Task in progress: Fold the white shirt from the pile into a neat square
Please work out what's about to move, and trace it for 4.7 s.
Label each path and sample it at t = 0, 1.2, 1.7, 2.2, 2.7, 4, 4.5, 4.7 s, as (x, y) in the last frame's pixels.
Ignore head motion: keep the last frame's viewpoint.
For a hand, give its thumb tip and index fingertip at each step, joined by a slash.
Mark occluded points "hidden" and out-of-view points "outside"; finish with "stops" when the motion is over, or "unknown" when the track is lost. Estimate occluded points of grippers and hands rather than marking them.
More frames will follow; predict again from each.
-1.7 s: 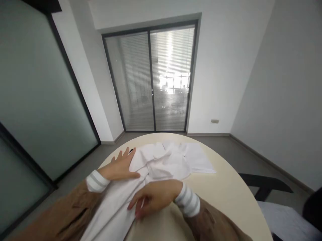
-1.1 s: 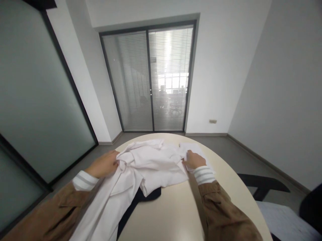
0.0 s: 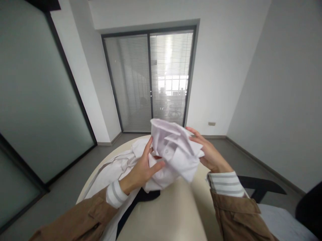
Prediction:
white shirt: (175, 151) (188, 159) (124, 159) (143, 178) (131, 172) (133, 142) stops
white shirt: (121, 171) (121, 171) (121, 171) (121, 171) (121, 171) (101, 171) (106, 171) (106, 171)
left hand: (163, 161)/(152, 137) (193, 215)/(201, 192) (113, 126)/(109, 121) (119, 190)/(125, 166) (117, 159)/(123, 152) (127, 166)/(130, 149) (158, 170)/(159, 157) (162, 170)/(164, 163)
right hand: (188, 136)/(185, 129) (219, 126)/(188, 118) (183, 132)/(176, 133) (162, 162)/(163, 150) (166, 160)/(166, 147) (162, 164)/(163, 158) (171, 170)/(170, 163) (171, 169)/(171, 161)

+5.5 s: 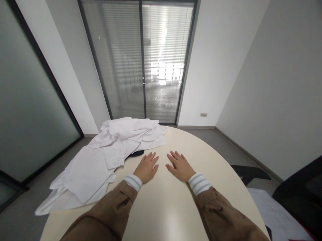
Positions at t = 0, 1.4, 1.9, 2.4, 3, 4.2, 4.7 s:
white shirt: (122, 137) (122, 137) (122, 137) (122, 137) (124, 135) (153, 159) (155, 171)

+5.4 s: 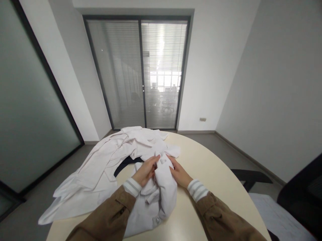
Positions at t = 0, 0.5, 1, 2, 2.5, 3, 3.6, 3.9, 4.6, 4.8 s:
left hand: (162, 157)/(164, 158) (161, 159)/(161, 155) (150, 149)/(158, 151) (156, 160)/(152, 154) (152, 160)/(155, 151) (147, 156)/(144, 148) (156, 161)/(152, 155) (155, 169)/(156, 160) (153, 163)/(150, 157) (148, 163)/(148, 163)
right hand: (166, 165)/(164, 153) (172, 157)/(170, 153) (174, 157)/(172, 150) (181, 159)/(186, 152) (186, 157)/(186, 147) unknown

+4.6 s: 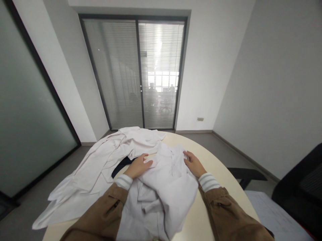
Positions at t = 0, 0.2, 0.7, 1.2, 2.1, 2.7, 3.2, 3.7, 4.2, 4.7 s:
white shirt: (162, 187) (162, 186) (162, 186) (163, 186) (161, 180) (161, 177) (164, 175) (162, 174) (164, 167) (161, 170)
left hand: (151, 162)/(149, 156) (147, 163)/(146, 162) (153, 164)/(150, 151) (153, 167)/(154, 157) (151, 154)/(150, 153) (147, 151)/(148, 152) (147, 171)/(148, 163) (138, 157)/(138, 155) (156, 187)/(162, 170) (140, 162)/(142, 158)
right hand: (185, 159)/(183, 151) (187, 159)/(186, 149) (189, 158)/(191, 149) (186, 155)/(191, 151) (170, 167)/(168, 162) (173, 165)/(171, 159) (151, 225)/(152, 214) (176, 163)/(172, 162) (167, 188)/(161, 172) (176, 168)/(172, 168)

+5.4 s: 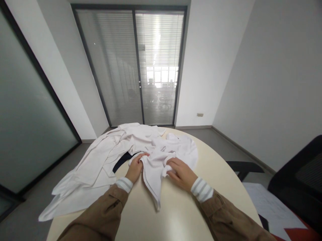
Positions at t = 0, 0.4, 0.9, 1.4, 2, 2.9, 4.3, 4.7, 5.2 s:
white shirt: (162, 164) (166, 161) (162, 164) (163, 162) (167, 155) (164, 158) (167, 162) (165, 162) (171, 175)
left hand: (146, 158)/(149, 156) (138, 155)/(141, 155) (147, 163)/(148, 165) (146, 156)/(146, 160) (158, 170)/(152, 156) (151, 158)/(150, 160) (168, 190)/(175, 187) (162, 173)/(166, 174) (191, 240)/(191, 226)
right hand: (168, 171)/(166, 169) (206, 147)/(203, 144) (163, 188)/(162, 172) (161, 179)/(158, 176) (179, 161)/(175, 159) (171, 164)/(168, 163) (194, 150)/(195, 150) (192, 149)/(192, 142) (200, 154)/(199, 147)

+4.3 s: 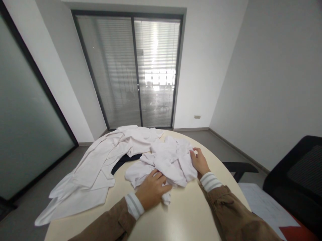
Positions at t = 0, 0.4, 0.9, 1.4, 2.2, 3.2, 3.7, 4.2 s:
white shirt: (165, 163) (163, 162) (169, 175) (173, 182) (175, 188) (173, 188) (172, 184) (172, 185)
left hand: (166, 190)/(173, 187) (161, 173)/(164, 174) (188, 237)/(188, 224) outside (149, 175)/(150, 164) (150, 156)/(151, 151) (154, 150)/(153, 146) (162, 157)/(165, 158)
right hand: (191, 151)/(192, 151) (189, 150)/(189, 144) (196, 155)/(196, 148) (205, 154)/(205, 151) (197, 158)/(199, 153) (195, 154)/(197, 154) (191, 158)/(189, 147) (191, 155)/(186, 148)

